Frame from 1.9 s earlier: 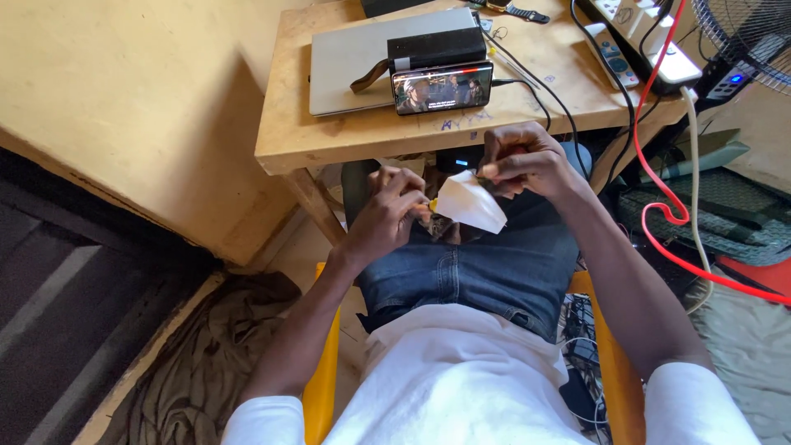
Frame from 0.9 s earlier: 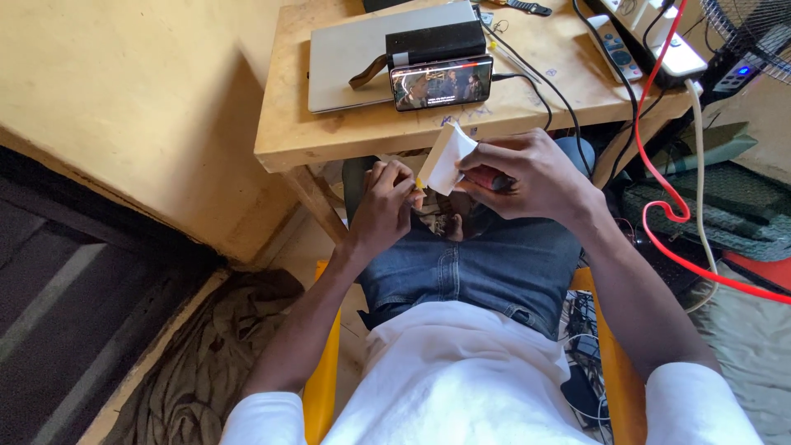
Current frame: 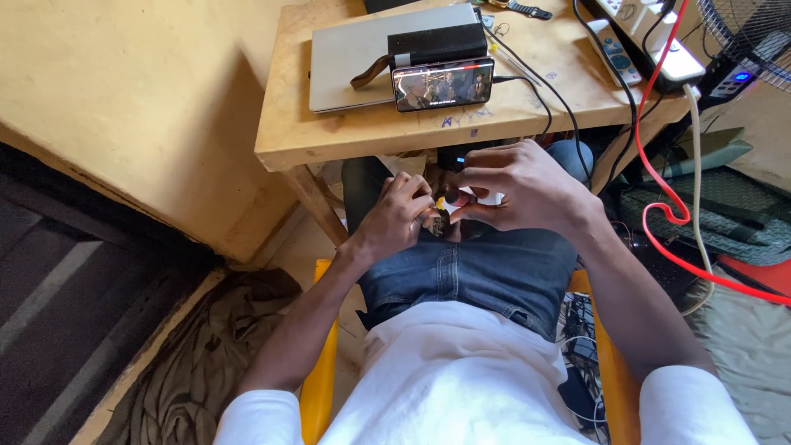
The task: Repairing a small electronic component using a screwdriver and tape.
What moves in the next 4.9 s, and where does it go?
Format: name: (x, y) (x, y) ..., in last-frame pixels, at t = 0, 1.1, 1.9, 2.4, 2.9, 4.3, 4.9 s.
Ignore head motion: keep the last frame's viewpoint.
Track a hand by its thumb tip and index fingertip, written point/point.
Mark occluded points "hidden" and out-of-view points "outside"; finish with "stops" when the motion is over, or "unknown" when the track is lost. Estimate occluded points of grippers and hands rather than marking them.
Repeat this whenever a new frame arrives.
folded white paper: (484, 195) (430, 181) (434, 203) (430, 194) (427, 171) (410, 183) (412, 185)
small tube with yellow nozzle: (439, 203) hidden hidden hidden hidden (403, 153) (403, 154)
red-handled screwdriver: (460, 197) (482, 180) (474, 187) (472, 185) (455, 180) hidden (432, 185)
left hand: (440, 211)/(423, 218) (441, 210)/(437, 218) (429, 213)/(421, 220) (430, 208)/(422, 218) (414, 182)/(418, 190) (406, 184)/(400, 143) (400, 181)/(403, 145)
right hand: (450, 216)/(455, 198) (459, 185)/(453, 188) (460, 204)/(453, 194) (461, 199)/(451, 191) (446, 194)/(442, 185) (433, 198)/(438, 189) (435, 189)/(419, 169)

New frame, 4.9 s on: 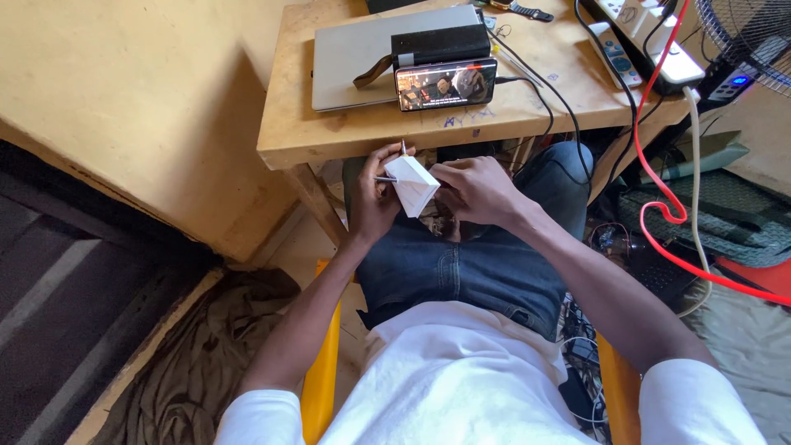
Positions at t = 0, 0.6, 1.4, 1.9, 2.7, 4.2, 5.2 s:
folded white paper: (413, 184) (413, 184) (413, 175) (411, 188) (416, 184) (420, 169) (426, 167)
small tube with yellow nozzle: (404, 153) (402, 154) (387, 149) (403, 156) (408, 157) hidden hidden
red-handled screwdriver: (433, 184) (434, 184) (436, 181) (436, 187) (440, 184) (451, 174) (451, 173)
left hand: (401, 180)/(404, 144) (393, 180)/(402, 149) (396, 180)/(400, 155) (414, 186)/(413, 156) (410, 193)/(417, 183) (435, 204)/(417, 166) (430, 204)/(400, 141)
right hand: (435, 188)/(419, 168) (437, 186)/(430, 178) (433, 185)/(434, 180) (433, 191)/(423, 182) (437, 189)/(422, 173) (439, 183)/(459, 179) (443, 182)/(463, 181)

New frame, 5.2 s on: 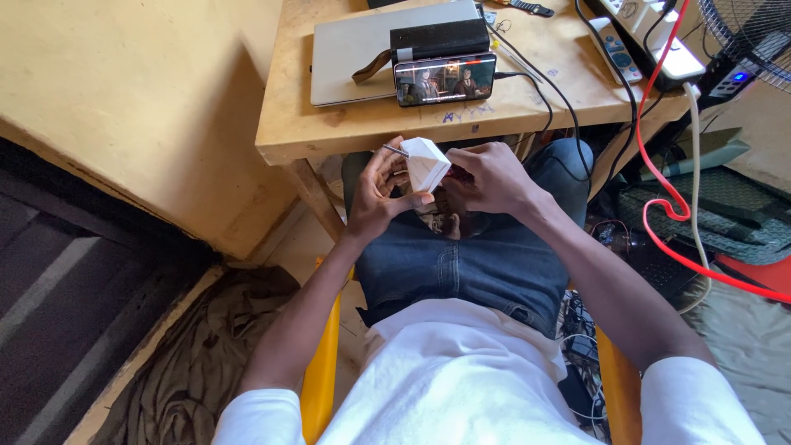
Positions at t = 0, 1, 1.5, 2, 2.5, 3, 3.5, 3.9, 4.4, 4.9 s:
folded white paper: (425, 164) (418, 166) (427, 178) (433, 193) (430, 196) (427, 175) (427, 203) (420, 206) (418, 206) (420, 216)
small tube with yellow nozzle: hidden hidden hidden (424, 162) (424, 163) (432, 145) (432, 177) (432, 186) (430, 187) (429, 196)
red-handled screwdriver: (451, 171) (445, 170) (440, 182) (436, 196) (434, 198) (442, 206) (450, 213) (440, 224) (436, 227) (434, 234)
left hand: (429, 201)/(399, 138) (428, 202)/(408, 140) (436, 223)/(419, 156) (443, 226)/(422, 144) (436, 222)/(414, 140) (429, 211)/(429, 167) (443, 211)/(447, 196) (434, 221)/(432, 205) (432, 219)/(429, 196) (438, 229)/(434, 215)
right hand: (442, 180)/(463, 179) (439, 180)/(426, 142) (452, 188)/(431, 142) (440, 183)/(422, 132) (439, 185)/(420, 128) (433, 168)/(442, 115) (436, 159)/(437, 150) (448, 176)/(442, 169) (439, 178)/(436, 171) (442, 189)/(439, 189)

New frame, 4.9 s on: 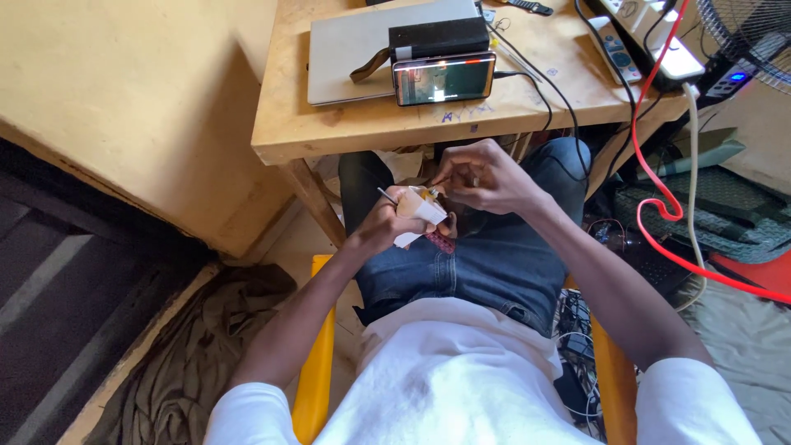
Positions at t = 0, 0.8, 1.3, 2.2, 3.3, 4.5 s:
folded white paper: (418, 215) (411, 198) (405, 197) (408, 198) (425, 220) (428, 222)
small tube with yellow nozzle: (426, 195) (416, 178) (405, 177) (407, 177) (424, 209) (429, 220)
red-handled screwdriver: (431, 234) (435, 213) (427, 207) (430, 203) hidden (430, 193)
thin screwdriver with yellow cap: (517, 61) (517, 61) (517, 61) (523, 48) (461, 182) (467, 196)
left hand: (435, 228)/(431, 214) (432, 217)/(441, 187) (434, 217)/(430, 184) (435, 228)/(434, 175) (455, 251)/(443, 210) (453, 236)/(444, 205)
right hand: (440, 189)/(437, 188) (570, 63)/(565, 61) (523, 71)/(522, 67) (518, 81)/(530, 52) (443, 200)/(442, 192) (454, 194)/(466, 204)

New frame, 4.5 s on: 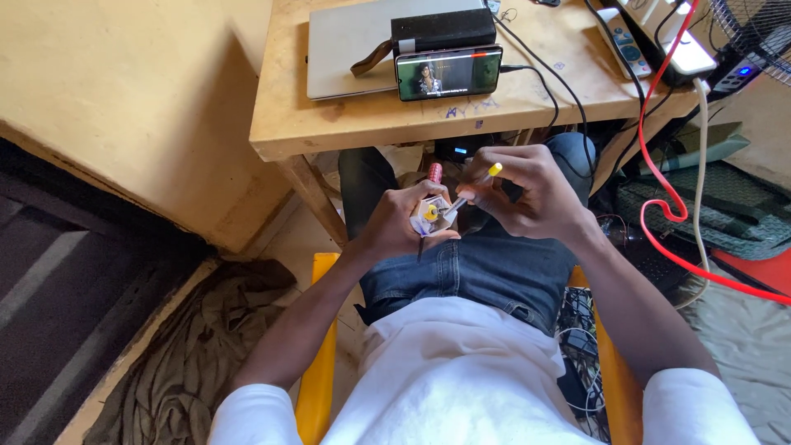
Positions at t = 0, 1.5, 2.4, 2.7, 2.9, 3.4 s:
thin screwdriver with yellow cap: (471, 192) (452, 200) (449, 197) (445, 201) (442, 202) (445, 196)
right hand: (457, 189)/(469, 200) (447, 201)/(446, 194) (445, 201)/(444, 197) (441, 205)/(436, 199) stops

